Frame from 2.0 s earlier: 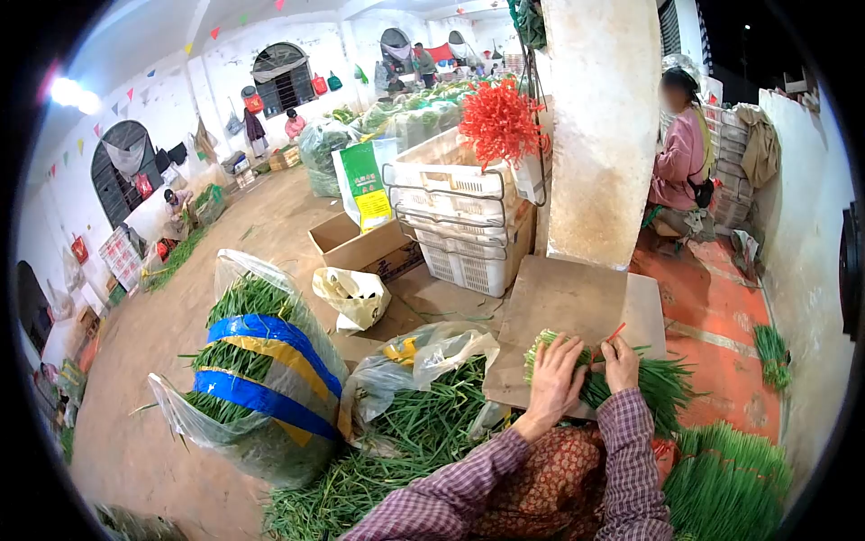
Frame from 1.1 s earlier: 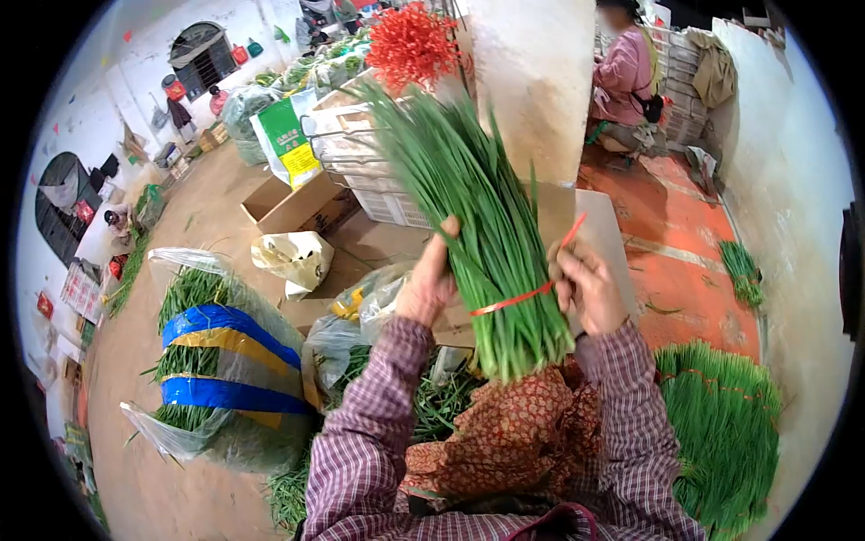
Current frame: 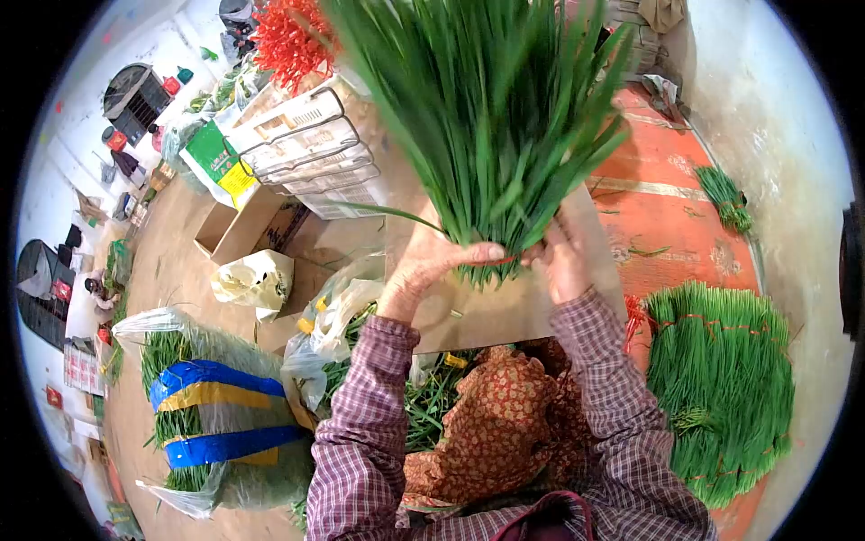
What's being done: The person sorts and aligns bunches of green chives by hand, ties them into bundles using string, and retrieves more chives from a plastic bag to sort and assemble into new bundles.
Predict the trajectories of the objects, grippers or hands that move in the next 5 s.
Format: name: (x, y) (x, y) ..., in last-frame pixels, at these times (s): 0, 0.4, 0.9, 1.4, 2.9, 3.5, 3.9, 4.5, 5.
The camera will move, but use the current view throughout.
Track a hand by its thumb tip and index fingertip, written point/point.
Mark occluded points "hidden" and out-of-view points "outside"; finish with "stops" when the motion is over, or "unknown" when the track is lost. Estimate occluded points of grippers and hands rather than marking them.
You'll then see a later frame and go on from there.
tied bundle of green chives: (489, 142) (544, 185) (538, 246) (545, 264) (555, 251) (554, 256) (561, 257) (566, 215) (397, 272)
red tie string: (511, 257) (507, 259) (499, 270) (497, 256) (495, 258) (493, 283) (500, 288) (518, 270) (433, 353)
left hand: (500, 255)/(479, 189) (523, 213)/(507, 187) (480, 328)/(461, 244) (458, 305)/(461, 227) (499, 296)/(478, 242) (491, 271)/(478, 245) (500, 295)/(489, 240) (516, 285)/(488, 239) (344, 324)/(413, 289)
right hand: (545, 212)/(529, 203) (547, 255)/(535, 247) (522, 271)/(513, 269) (494, 212)/(489, 216) (482, 206)/(477, 205) (497, 313)/(491, 312) (491, 341)/(486, 335) (518, 268)/(522, 253) (450, 318)/(437, 297)

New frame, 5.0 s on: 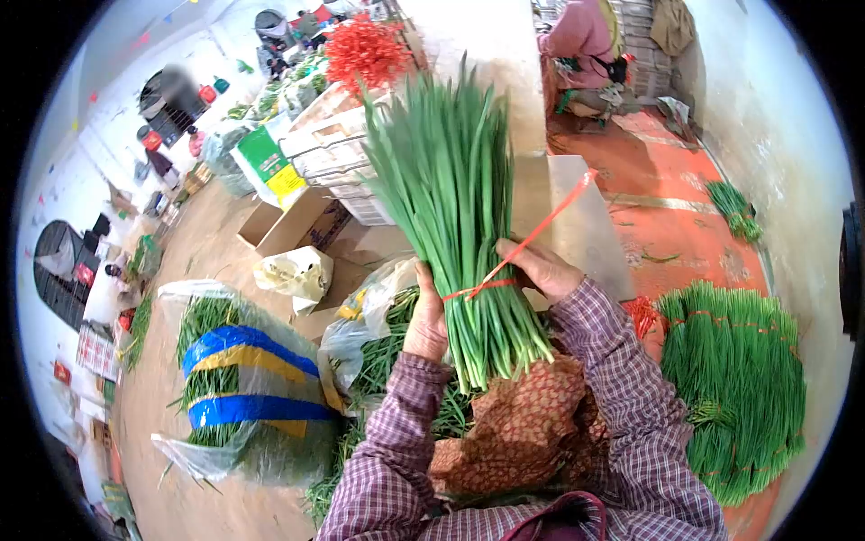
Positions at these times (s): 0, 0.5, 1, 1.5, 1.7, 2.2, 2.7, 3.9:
tied bundle of green chives: (457, 223) (423, 281) (413, 287) (390, 302) (374, 300) (345, 292) (344, 287) (325, 317)
red tie string: (480, 287) (477, 345) (473, 340) (449, 328) (438, 323) (431, 323) (432, 320) (361, 310)
left hand: (414, 260)/(463, 247) (401, 318)/(420, 293) (378, 326)/(416, 296) (391, 322)/(403, 302) (382, 321)/(391, 301) (377, 326)/(358, 300) (376, 322)/(360, 299) (315, 331)/(326, 304)
right hand: (497, 244)/(484, 245) (587, 268)/(571, 258) (472, 330)/(477, 320) (489, 340)/(483, 343) (467, 379)/(468, 374) (452, 359)/(460, 350) (456, 350)/(459, 341) (489, 359)/(494, 356)

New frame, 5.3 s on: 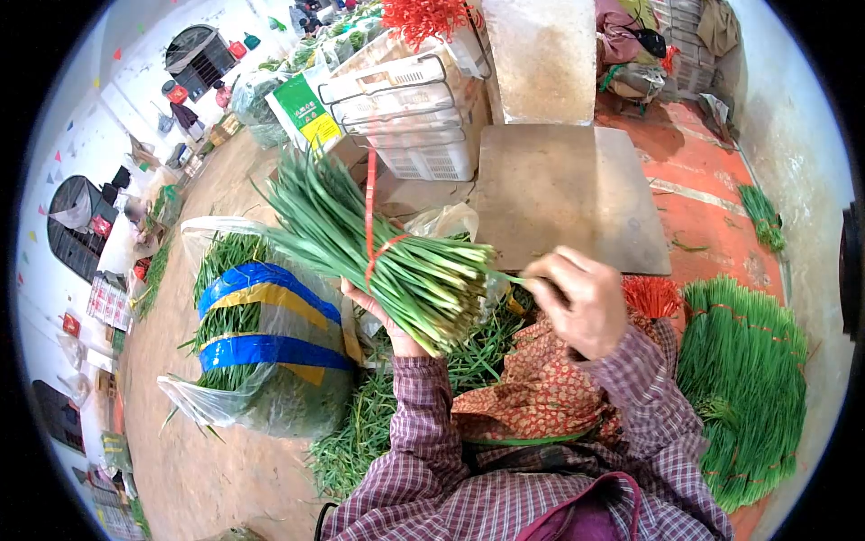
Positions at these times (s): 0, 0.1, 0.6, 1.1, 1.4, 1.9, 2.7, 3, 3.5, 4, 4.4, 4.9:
tied bundle of green chives: (372, 254) (369, 256) (383, 237) (439, 214) (495, 181) (508, 216) (450, 191) (441, 190) (445, 200) (457, 195) (487, 196) (490, 194)
red tie string: (374, 253) (354, 250) (415, 246) (499, 274) (543, 252) (552, 291) (524, 262) (521, 264) (517, 267) (506, 298) (528, 318) (526, 321)
left hand: (344, 284)/(378, 242) (340, 285)/(375, 242) (364, 263)/(392, 235) (445, 245)/(440, 222) (391, 242)/(402, 205) (474, 240)/(506, 220) (484, 209)/(463, 193) (483, 211)/(453, 194) (478, 215)/(457, 200) (486, 247)/(465, 216) (518, 270)/(502, 229) (523, 274)/(503, 232)
right hand: (531, 282)/(537, 279) (570, 297)/(575, 294) (533, 297)/(557, 212) (499, 324)/(508, 248) (577, 269)/(536, 266) (585, 293)/(541, 288) (540, 320)/(541, 284) (529, 295)/(523, 286) (527, 307)/(528, 307) (538, 251)/(530, 237) (528, 157)/(534, 149) (530, 160)/(539, 157)

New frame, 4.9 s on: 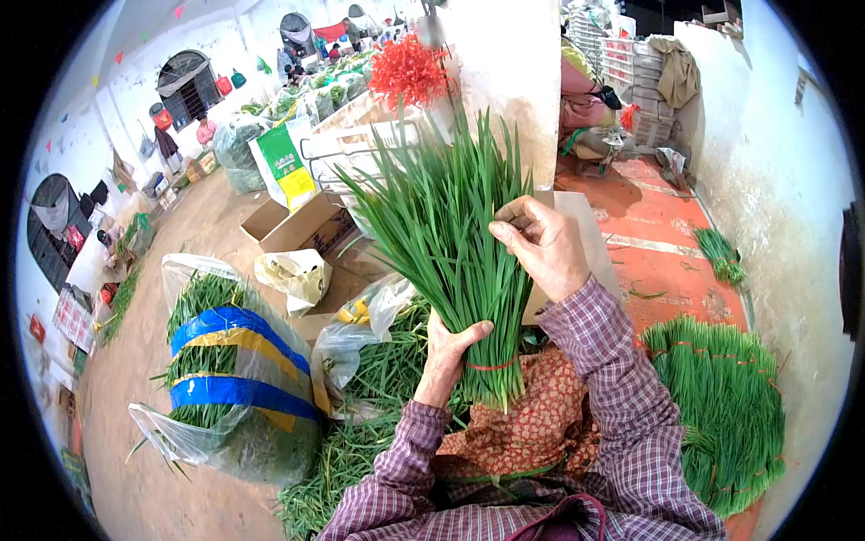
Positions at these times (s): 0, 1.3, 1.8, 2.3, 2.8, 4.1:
tied bundle of green chives: (459, 257) (492, 245) (495, 254) (496, 256) (499, 261) (512, 257)
left hand: (488, 324)/(470, 289) (518, 324)/(492, 282) (519, 329)/(492, 289) (515, 330)/(490, 291) (517, 329)/(491, 289) (524, 330)/(495, 285)
right hand: (495, 228)/(502, 225) (536, 231)/(530, 223) (506, 230)/(514, 197) (510, 225)/(517, 217) (503, 229)/(512, 225) (562, 190)/(552, 192)

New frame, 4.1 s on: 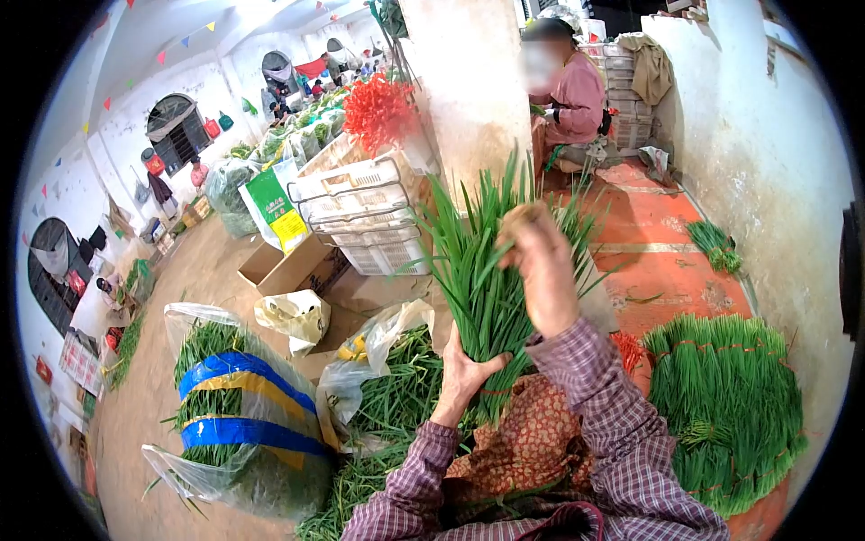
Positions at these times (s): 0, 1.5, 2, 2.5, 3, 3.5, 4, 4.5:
tied bundle of green chives: (493, 284) (433, 287) (561, 267) (671, 340) (727, 456) (716, 441) stops
red tie string: (495, 392) (481, 378) (615, 387) hidden hidden hidden hidden hidden
left hand: (508, 355)/(477, 314) (466, 334)/(447, 310) (626, 332)/(610, 307) (718, 387)/(707, 365) (650, 354)/(637, 329) (544, 376)/(538, 359) (539, 363)/(540, 350) (542, 364)/(544, 352)
right hand: (519, 220)/(510, 222) (530, 299)/(530, 268) (669, 379)/(673, 331) (703, 432)/(745, 392) (727, 452)/(744, 437) (643, 383)/(644, 386) (627, 373)/(633, 378) (638, 363)/(637, 359)

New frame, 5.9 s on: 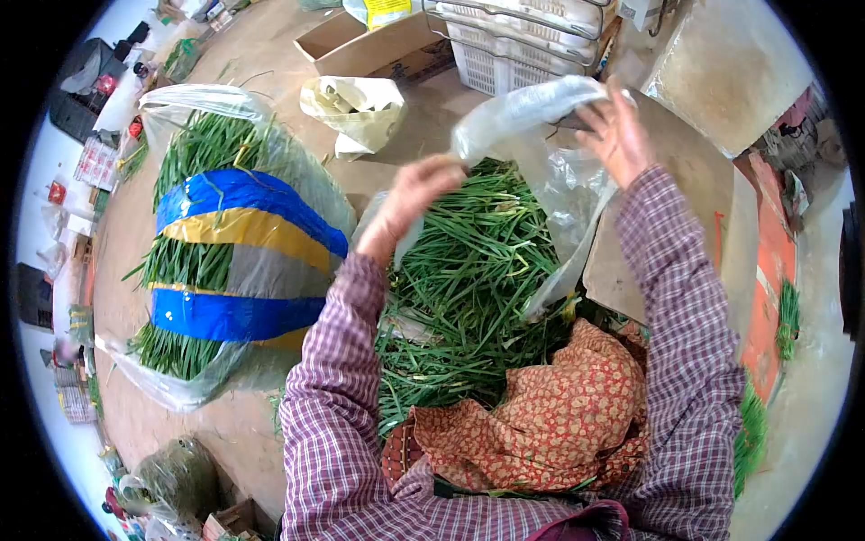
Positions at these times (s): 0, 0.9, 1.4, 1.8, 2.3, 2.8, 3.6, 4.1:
clear plastic bag with yellow tape: (500, 169) (540, 154) (560, 150) (562, 147) (568, 147) (563, 149) (562, 154) (547, 168)
handful of loose chives: (453, 230) (453, 230) (468, 240) (494, 217) (496, 230) (496, 230) (500, 229) (502, 267)
left hand: (463, 182)/(463, 163) (513, 251)/(510, 190) (500, 245)/(504, 228) (534, 212)/(533, 196) (540, 265)/(543, 203) (541, 246)/(539, 217) (545, 240)/(540, 220) (541, 282)/(547, 261)
right hand: (604, 79)/(604, 85) (654, 79)/(631, 68) (649, 76)/(624, 68) (646, 76)/(621, 72) (645, 83)/(620, 81) (639, 94)/(619, 85) (636, 98)/(622, 94) (629, 115)/(613, 105)

